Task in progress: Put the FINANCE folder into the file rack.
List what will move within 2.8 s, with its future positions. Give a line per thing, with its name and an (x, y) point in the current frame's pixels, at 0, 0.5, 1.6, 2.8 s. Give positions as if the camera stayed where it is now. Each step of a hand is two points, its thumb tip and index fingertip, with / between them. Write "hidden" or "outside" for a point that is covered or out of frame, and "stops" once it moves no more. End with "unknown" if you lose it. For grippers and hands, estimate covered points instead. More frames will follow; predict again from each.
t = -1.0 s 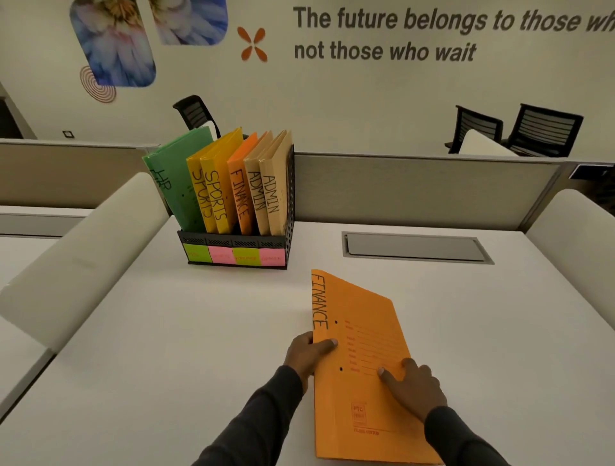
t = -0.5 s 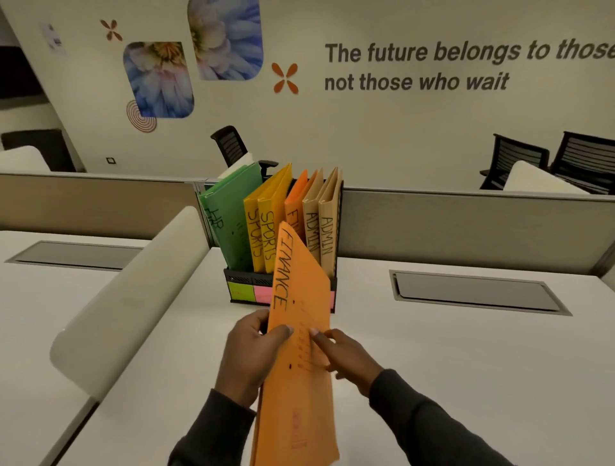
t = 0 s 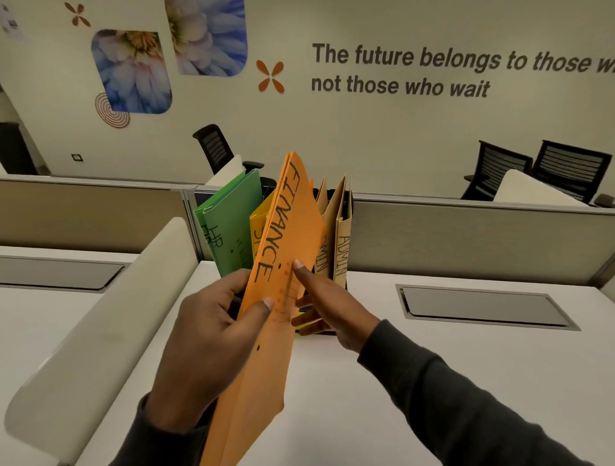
orange FINANCE folder: (269, 312) (240, 306) (295, 212) (296, 239)
left hand: (270, 293)/(287, 276) (220, 309)/(242, 281) (292, 233)/(300, 219) (299, 280)/(302, 275)
right hand: (294, 260)/(290, 280) (270, 262)/(280, 272) (315, 142)/(307, 174) (289, 212)/(305, 199)

